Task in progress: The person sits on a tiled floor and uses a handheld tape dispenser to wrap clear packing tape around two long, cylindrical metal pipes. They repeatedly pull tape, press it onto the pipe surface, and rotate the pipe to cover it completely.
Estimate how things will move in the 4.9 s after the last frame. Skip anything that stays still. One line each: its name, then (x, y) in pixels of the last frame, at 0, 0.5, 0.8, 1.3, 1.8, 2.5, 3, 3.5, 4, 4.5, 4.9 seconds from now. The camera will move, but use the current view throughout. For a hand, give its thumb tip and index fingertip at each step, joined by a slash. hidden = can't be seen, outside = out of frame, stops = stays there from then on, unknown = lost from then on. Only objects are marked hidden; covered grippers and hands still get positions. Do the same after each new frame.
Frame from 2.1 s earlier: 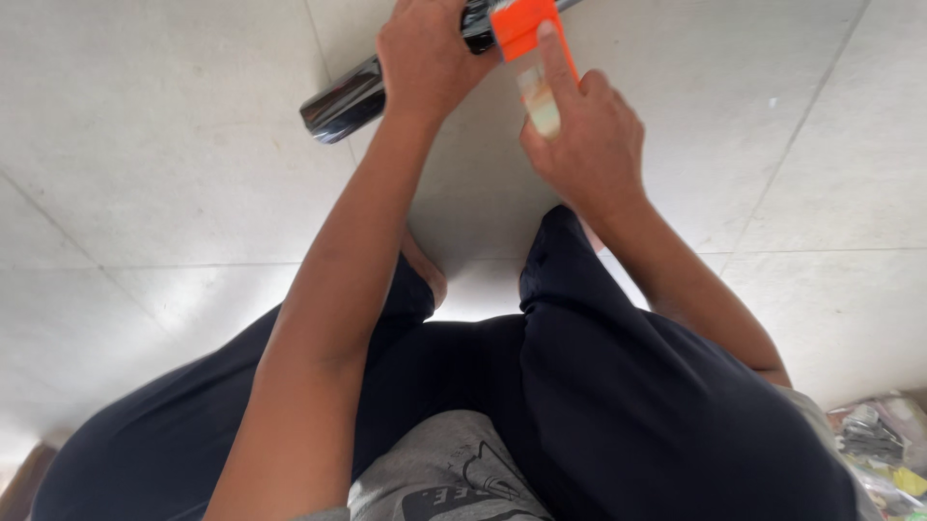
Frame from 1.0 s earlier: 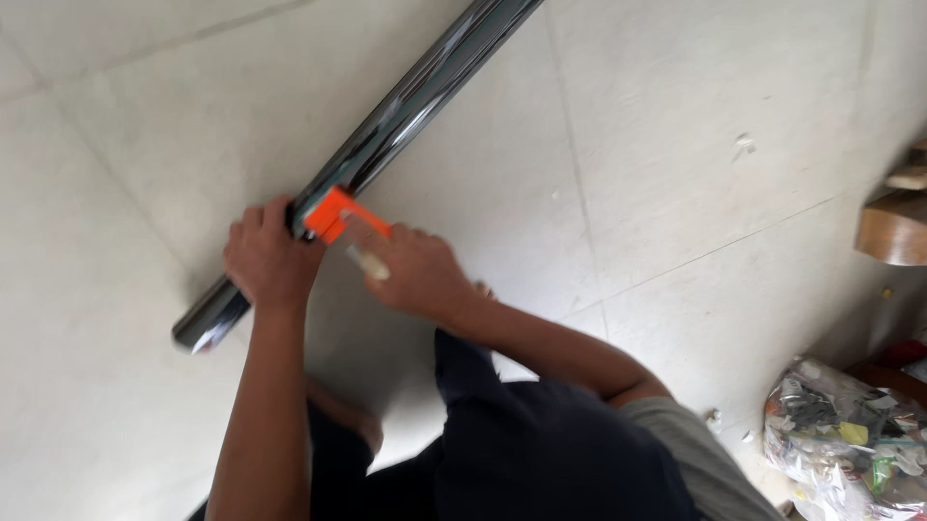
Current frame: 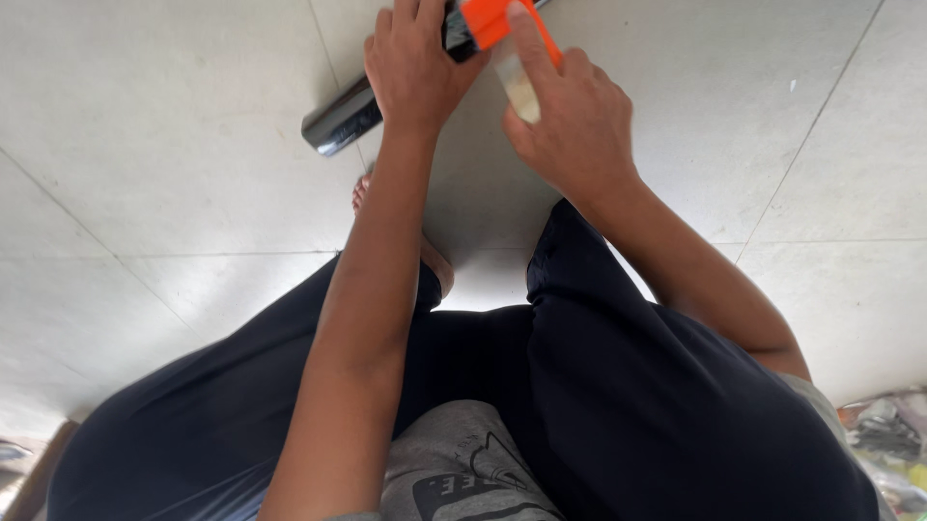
long glossy black wrapped pipe bundle: (458, 32) (452, 36) (476, 74) (464, 66) (494, 89) (532, 96) (564, 102) (562, 116) (565, 144) (564, 144) (527, 129)
orange tape dispenser with clear tape: (510, 61) (517, 63) (509, 62) (525, 93) (520, 87) (560, 131) (596, 188) (613, 227) (621, 236) (684, 184) (683, 136)
left hand: (492, 42)/outside (477, 58)/(443, 1) (497, 81)/(452, 30) (484, 84)/(447, 29) (512, 103)/(470, 52) unknown
right hand: (516, 107)/(524, 8) (519, 109)/(525, 10) (514, 107)/(516, 11) (527, 137)/(528, 52) (524, 131)/(526, 34) (559, 172)/(566, 106) (596, 222)/(610, 166) (611, 256)/(631, 207) (630, 274)/(633, 203) (693, 216)/(705, 157) (663, 167)/(709, 123)

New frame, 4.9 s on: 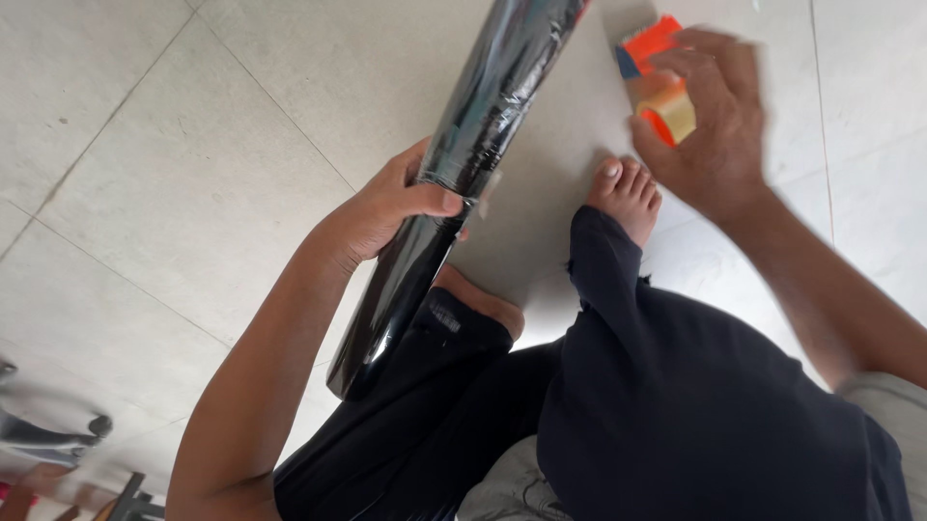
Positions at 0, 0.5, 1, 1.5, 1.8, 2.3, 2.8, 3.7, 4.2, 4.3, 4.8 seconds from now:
long glossy black wrapped pipe bundle: (461, 159) (475, 159) (462, 146) (483, 169) (473, 170) (468, 170) (476, 169) (392, 137) (359, 197) (328, 234) (286, 243)
orange tape dispenser with clear tape: (658, 84) (661, 109) (661, 109) (661, 109) (661, 109) (661, 109) (661, 109) (661, 109) (731, 83) (709, 91) (610, 139)
left hand: (458, 202)/(474, 152) (460, 195)/(457, 146) (462, 177)/(472, 154) (475, 228)/(471, 149) (492, 213)/(472, 150) (485, 203)/(482, 149) (491, 208)/(486, 145) (411, 214)/(370, 136) (458, 156)/(448, 95) (423, 192)/(410, 134) (526, 154)/(504, 70)
right hand: (641, 126)/(656, 61) (503, 196)/(481, 164) (495, 178)/(509, 157) (494, 231)/(490, 185) (507, 237)/(489, 174) (512, 217)/(490, 174) (504, 192)/(494, 176) (682, 122)/(709, 61) (772, 92)/(792, 65) (750, 104)/(765, 80) (644, 149)/(608, 121)

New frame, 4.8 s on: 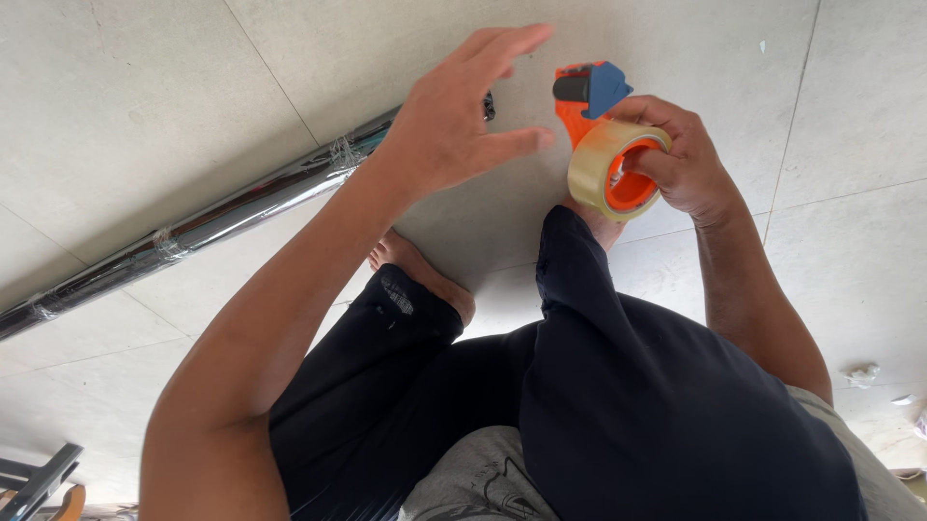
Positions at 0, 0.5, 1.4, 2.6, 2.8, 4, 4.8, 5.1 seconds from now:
orange tape dispenser with clear tape: (605, 142) (607, 190) (648, 246) (550, 131) (538, 111) (536, 137) (543, 150) (542, 155)
left hand: (533, 143)/(530, 46) (568, 173)/(579, 107) (564, 251)/(630, 192) (508, 79)/(496, 97) (490, 61)/(482, 78) (419, 89)/(388, 93) (455, 167)/(437, 81) (452, 176)/(424, 105)
right hand: (637, 160)/(608, 123) (626, 199)/(583, 173) (667, 272)/(582, 210) (538, 175)/(560, 52) (532, 139)/(544, 35) (528, 147)/(526, 84) (536, 155)/(534, 91) (535, 160)/(534, 96)

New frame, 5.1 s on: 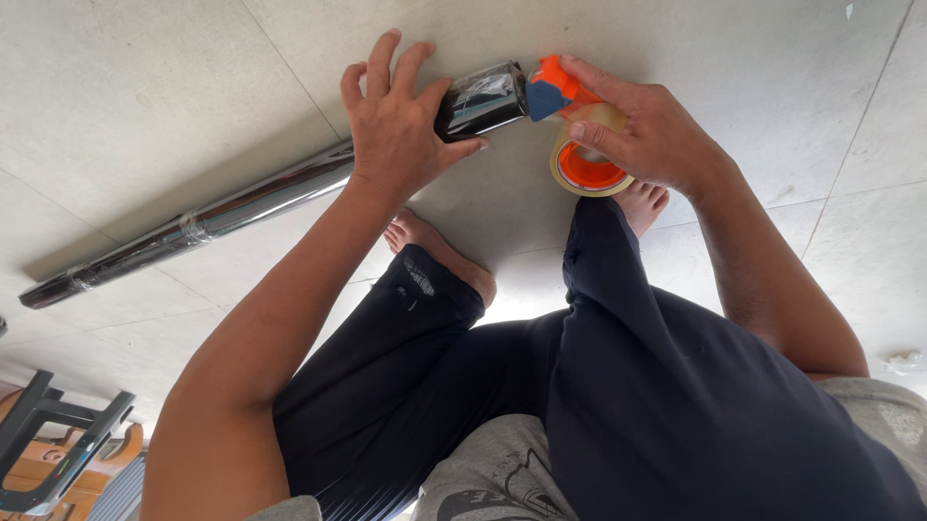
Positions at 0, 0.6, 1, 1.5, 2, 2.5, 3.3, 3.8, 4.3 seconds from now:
long glossy black wrapped pipe bundle: (278, 192) (270, 206) (282, 170) (303, 145) (332, 177) (434, 223) (368, 167) (358, 160) hidden
orange tape dispenser with clear tape: (577, 130) (577, 138) (598, 105) (598, 111) (644, 100) (752, 128) (706, 187) (647, 198) (571, 237)
left hand: (476, 149)/(446, 73) (472, 162)/(457, 63) (506, 78)/(499, 10) (527, 41)/outside outside outside outside outside outside
right hand: (568, 135)/(569, 60) (567, 132)/(570, 55) (598, 87)/(616, 9) (602, 98)/(643, 29) (617, 77)/outside (619, 107)/outside (587, 157)/(671, 27) (563, 176)/(599, 54) (489, 171)/(496, 116)

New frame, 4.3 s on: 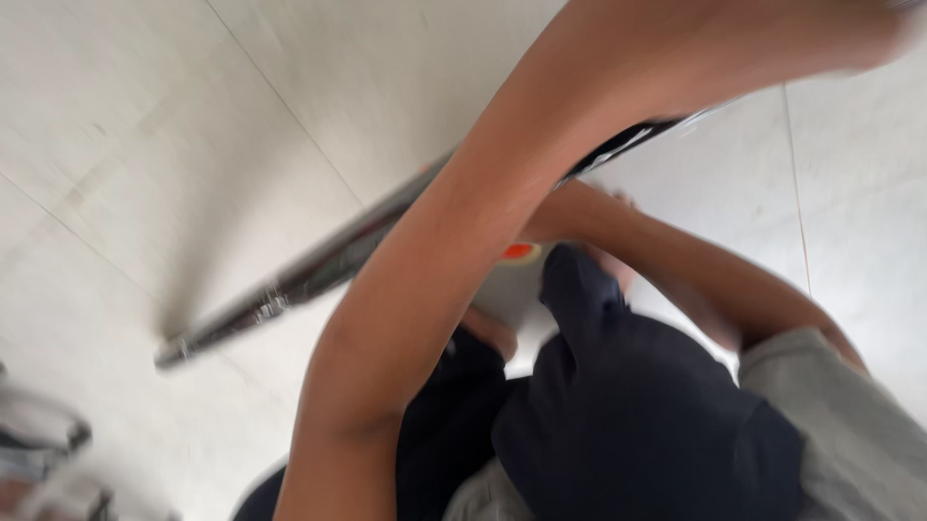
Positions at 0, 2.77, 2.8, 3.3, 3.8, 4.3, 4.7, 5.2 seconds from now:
long glossy black wrapped pipe bundle: (369, 239) (322, 224) (321, 224) (326, 220) (339, 214) (370, 223) (349, 258) (353, 262)
orange tape dispenser with clear tape: (519, 250) (639, 136) stops
left hand: (712, 75)/outside (461, 149)/(436, 103) (461, 150)/(437, 103) (462, 150)/(435, 102) (484, 150)/(444, 94) (514, 172)/(521, 113) (498, 248)/(516, 173) (517, 259)/(520, 177)
right hand: (476, 232)/(480, 193) (477, 140)/(466, 83) (479, 138)/(466, 85) (464, 111)/(486, 74) (628, 35)/(630, 63) (638, 165)/(679, 114) (527, 248)/(524, 162) (547, 245)/(524, 180)

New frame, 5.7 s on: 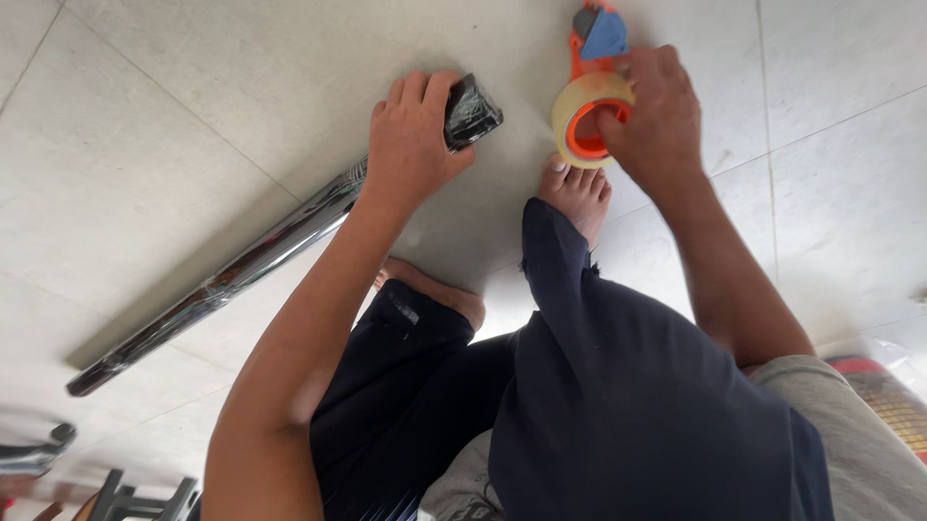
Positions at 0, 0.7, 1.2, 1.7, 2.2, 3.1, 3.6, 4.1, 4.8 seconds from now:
long glossy black wrapped pipe bundle: (297, 232) (252, 247) (252, 247) (252, 247) (252, 247) (252, 247) (252, 247) (275, 216) (254, 195)
orange tape dispenser with clear tape: (594, 94) (569, 162) (580, 224) (592, 169) (580, 160) (541, 109) (542, 116) (547, 120) (563, 132)
left hand: (466, 147)/(452, 82) (537, 144)/(561, 59) (528, 182)/(550, 158) (448, 91)/(423, 39) (528, 133)/(533, 161) (433, 73)/(430, 88) (422, 104)/(386, 95) (469, 183)/(434, 113) (464, 131)/(455, 64)
right hand: (613, 107)/(625, 66) (600, 175)/(561, 139) (603, 250)/(544, 155) (599, 217)/(582, 109) (581, 208)/(577, 99) (541, 124)/(519, 50) (535, 133)/(514, 64) (540, 138)/(518, 66) (565, 132)/(562, 61)

